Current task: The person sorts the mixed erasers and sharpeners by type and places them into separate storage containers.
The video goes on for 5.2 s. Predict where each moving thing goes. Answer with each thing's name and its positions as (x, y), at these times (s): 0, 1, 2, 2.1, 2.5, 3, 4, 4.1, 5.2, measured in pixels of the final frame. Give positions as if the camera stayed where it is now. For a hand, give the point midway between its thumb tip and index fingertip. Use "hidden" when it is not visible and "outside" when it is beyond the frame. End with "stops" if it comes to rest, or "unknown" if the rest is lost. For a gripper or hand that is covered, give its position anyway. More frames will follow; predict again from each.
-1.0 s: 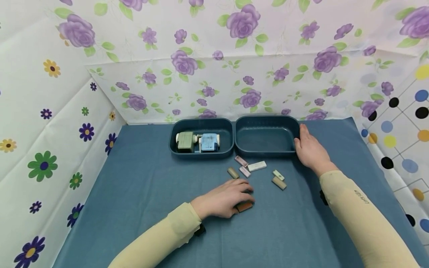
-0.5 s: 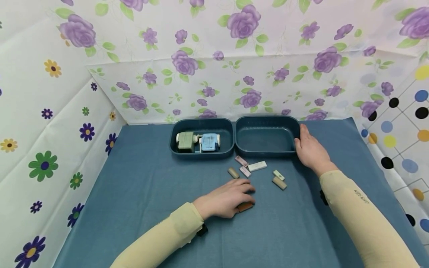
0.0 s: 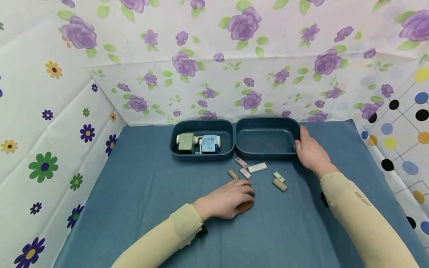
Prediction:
reddish-brown eraser: (246, 206) (250, 188) (247, 154) (247, 150) (246, 141) hidden hidden hidden (243, 142)
left hand: (246, 202) (249, 186) (246, 153) (246, 150) (245, 140) (242, 142) (241, 135) (241, 134) (232, 141)

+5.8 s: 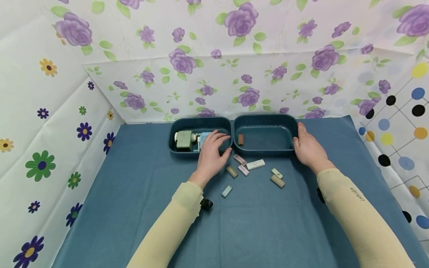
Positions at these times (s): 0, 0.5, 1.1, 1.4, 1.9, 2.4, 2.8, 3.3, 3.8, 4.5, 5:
left hand: (228, 142) (227, 146) (225, 149) (227, 155) (229, 166) (229, 171) (228, 169) (231, 169) stops

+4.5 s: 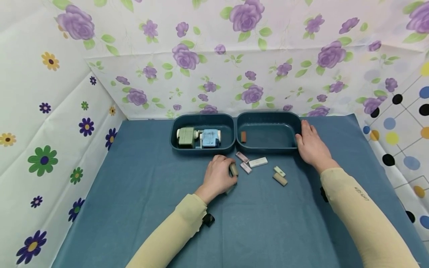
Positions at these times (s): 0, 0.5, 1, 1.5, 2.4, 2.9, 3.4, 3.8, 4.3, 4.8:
tan eraser: (233, 170) (234, 170) (235, 170) (235, 170) (234, 171) (236, 169) (238, 167) (237, 166) (238, 164) (240, 153)
left hand: (233, 167) (234, 168) (234, 168) (234, 167) (234, 169) (235, 166) (237, 165) (235, 163) (237, 161) (239, 152)

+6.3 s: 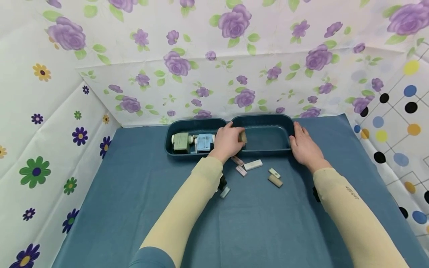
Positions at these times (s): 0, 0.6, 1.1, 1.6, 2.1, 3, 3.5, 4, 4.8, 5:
left hand: (241, 136) (244, 136) (240, 133) (240, 135) (239, 138) (230, 150) (227, 159) (224, 167) (223, 182) (223, 186)

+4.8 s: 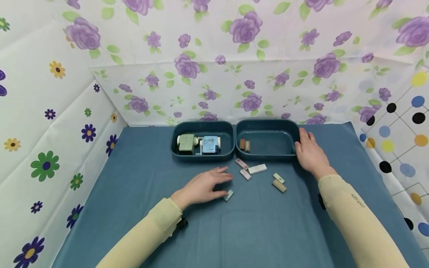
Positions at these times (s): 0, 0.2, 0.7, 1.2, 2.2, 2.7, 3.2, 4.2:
pale blue eraser: (229, 195) (229, 195) (228, 194) (229, 195) (229, 195) (229, 195) (229, 193) (238, 179)
left hand: (228, 185) (228, 188) (229, 192) (229, 193) (229, 192) (228, 194) (229, 192) (237, 178)

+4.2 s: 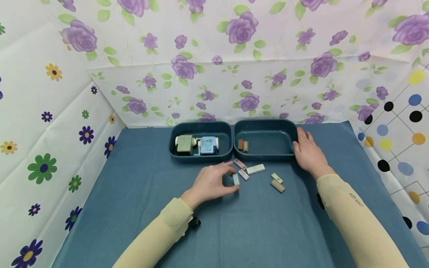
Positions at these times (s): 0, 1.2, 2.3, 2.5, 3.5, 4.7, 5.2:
pale blue eraser: (236, 179) (241, 152) (250, 144) (251, 142) (254, 144) stops
left hand: (235, 178) (240, 151) (249, 144) (250, 143) (253, 146) (250, 142) (250, 143)

